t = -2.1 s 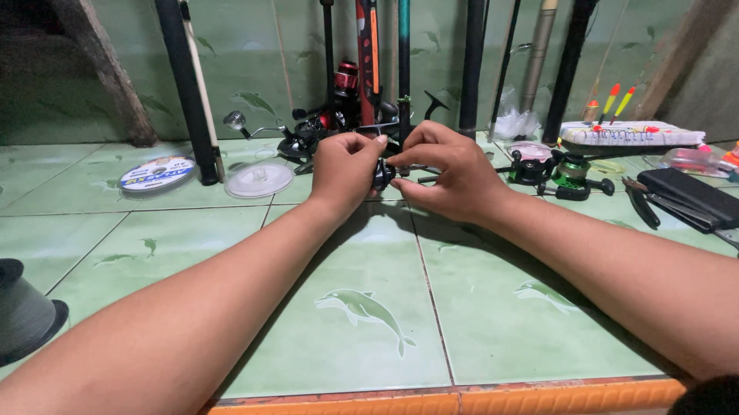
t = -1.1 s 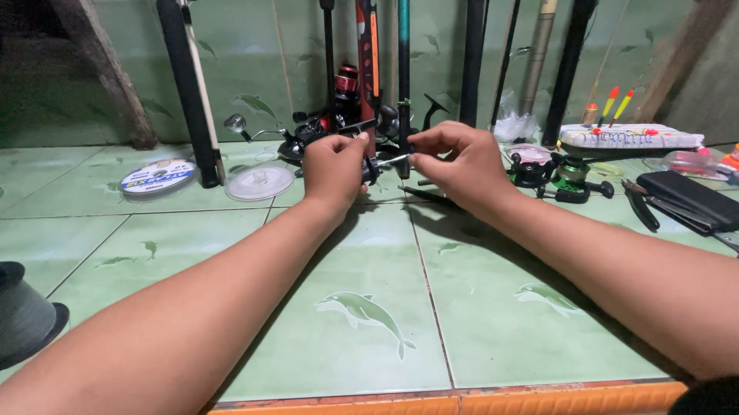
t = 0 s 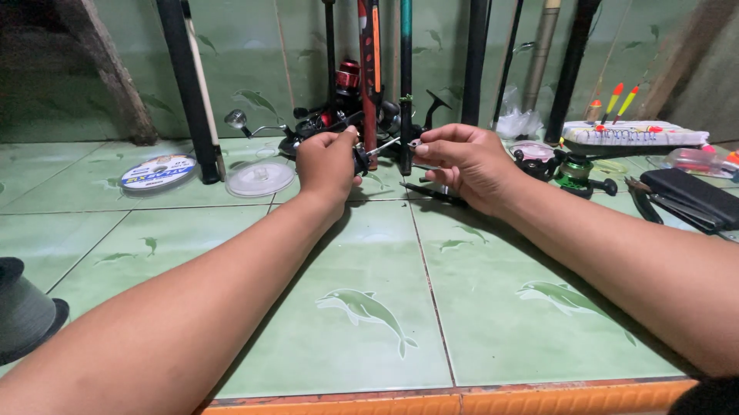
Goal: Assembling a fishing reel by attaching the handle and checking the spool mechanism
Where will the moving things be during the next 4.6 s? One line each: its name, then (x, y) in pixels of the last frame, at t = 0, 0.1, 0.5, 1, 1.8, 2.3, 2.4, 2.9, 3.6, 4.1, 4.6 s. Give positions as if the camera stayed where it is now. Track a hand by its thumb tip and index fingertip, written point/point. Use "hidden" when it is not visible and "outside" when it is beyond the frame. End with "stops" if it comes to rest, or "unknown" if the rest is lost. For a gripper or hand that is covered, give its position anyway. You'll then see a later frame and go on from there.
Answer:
right hand: (418, 147)/(424, 135) (417, 149)/(423, 138) (417, 150)/(419, 135) (415, 155)/(422, 140) (415, 151)/(425, 134) (417, 149)/(426, 135) (418, 149)/(427, 136) (420, 143)/(427, 135) (423, 134)/(421, 136) (430, 129)/(427, 128) (434, 135)/(423, 123)

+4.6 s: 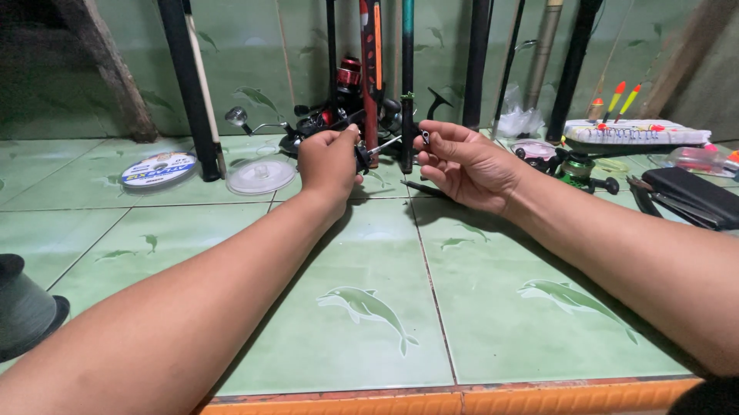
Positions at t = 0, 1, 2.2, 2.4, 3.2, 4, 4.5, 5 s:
small black reel part: (425, 138) (411, 160) (400, 203) stops
slim black screwdriver: (431, 190) (431, 190) (418, 187) (419, 188) (411, 157) (402, 167) (402, 167) (400, 162)
left hand: (352, 130)/(358, 140) (350, 129)/(358, 139) (345, 125)/(355, 134) (341, 120)/(353, 131) (332, 113)/(353, 135) (350, 121)/(367, 139) (351, 123)/(367, 140) (362, 119)/(378, 136)
right hand: (435, 134)/(425, 121) (413, 167)/(412, 147) (428, 189)/(430, 189) (431, 189)/(431, 189) (425, 159)/(423, 159) (412, 167)/(407, 166) (406, 168)/(397, 164) (414, 166)/(407, 161)

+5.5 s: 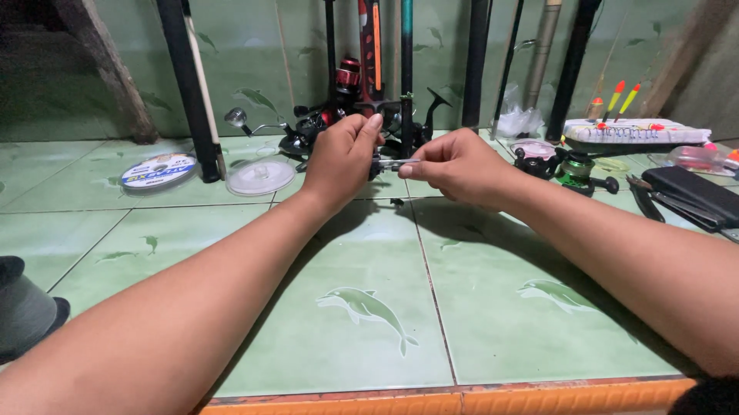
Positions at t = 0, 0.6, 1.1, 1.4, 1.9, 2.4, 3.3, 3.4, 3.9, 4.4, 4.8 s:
black spinning reel body: (372, 164) (370, 166) (365, 162) (361, 154) (359, 148) (358, 150) (357, 159) (356, 158) (358, 157) stops
left hand: (374, 118)/(382, 145) (377, 123)/(384, 154) (379, 115)/(382, 144) (376, 104)/(379, 139) (373, 99)/(378, 128) (377, 104)/(379, 130) (369, 115)/(372, 142) (370, 116)/(374, 143) (366, 114)/(373, 141) (367, 112)/(372, 141) (369, 108)/(377, 135)
right hand: (410, 170)/(411, 178) (407, 178)/(399, 181) (404, 175)/(403, 185) (414, 167)/(399, 182) (407, 161)/(394, 182) (405, 167)/(399, 184) (407, 170)/(401, 185) (405, 171)/(399, 182) (399, 166)/(402, 180) (402, 167)/(400, 183) (400, 168)/(408, 178)

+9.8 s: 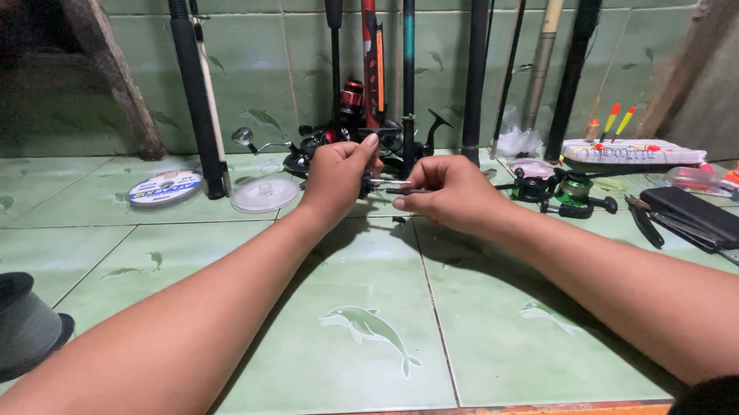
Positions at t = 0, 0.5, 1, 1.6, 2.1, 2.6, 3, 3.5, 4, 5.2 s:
slim black screwdriver: (406, 191) (402, 191) (397, 191) hidden hidden hidden (422, 187) (409, 153) (402, 187) (399, 183)
left hand: (374, 138)/(380, 164) (375, 137)/(382, 165) (375, 137)/(381, 165) (384, 143)/(388, 169) (385, 142)/(390, 169) (371, 133)/(380, 159) (369, 133)/(379, 159) (374, 138)/(385, 161) (387, 146)/(391, 168) (381, 142)/(383, 172)
right hand: (401, 203)/(406, 199) (401, 204)/(400, 190) (404, 197)/(395, 193) (397, 201)/(392, 198) (401, 203)/(397, 204) (421, 217)/(418, 216) (428, 212)/(421, 208) (417, 160)/(408, 150) (413, 190)/(412, 196) (415, 185)/(411, 195)

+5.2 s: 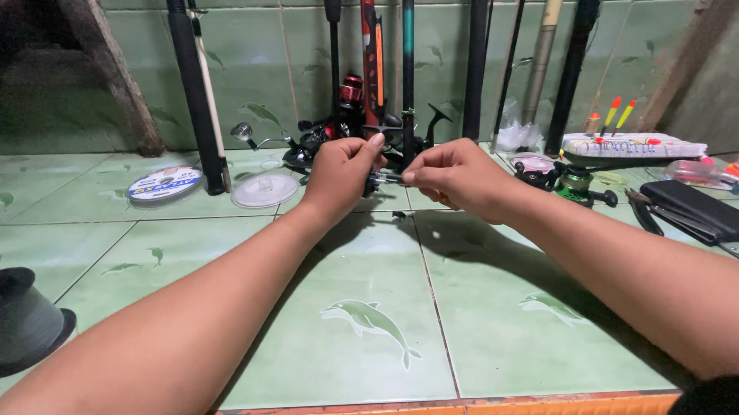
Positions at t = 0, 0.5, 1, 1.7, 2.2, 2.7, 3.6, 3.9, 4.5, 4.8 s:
right hand: (414, 179)/(410, 189) (416, 178)/(409, 195) (415, 184)/(405, 201) (411, 181)/(412, 199) (410, 180)/(409, 197) (406, 183)/(412, 195) (410, 179)/(415, 198) (404, 192)/(410, 191) (408, 182)/(410, 196) (403, 193)/(408, 187)

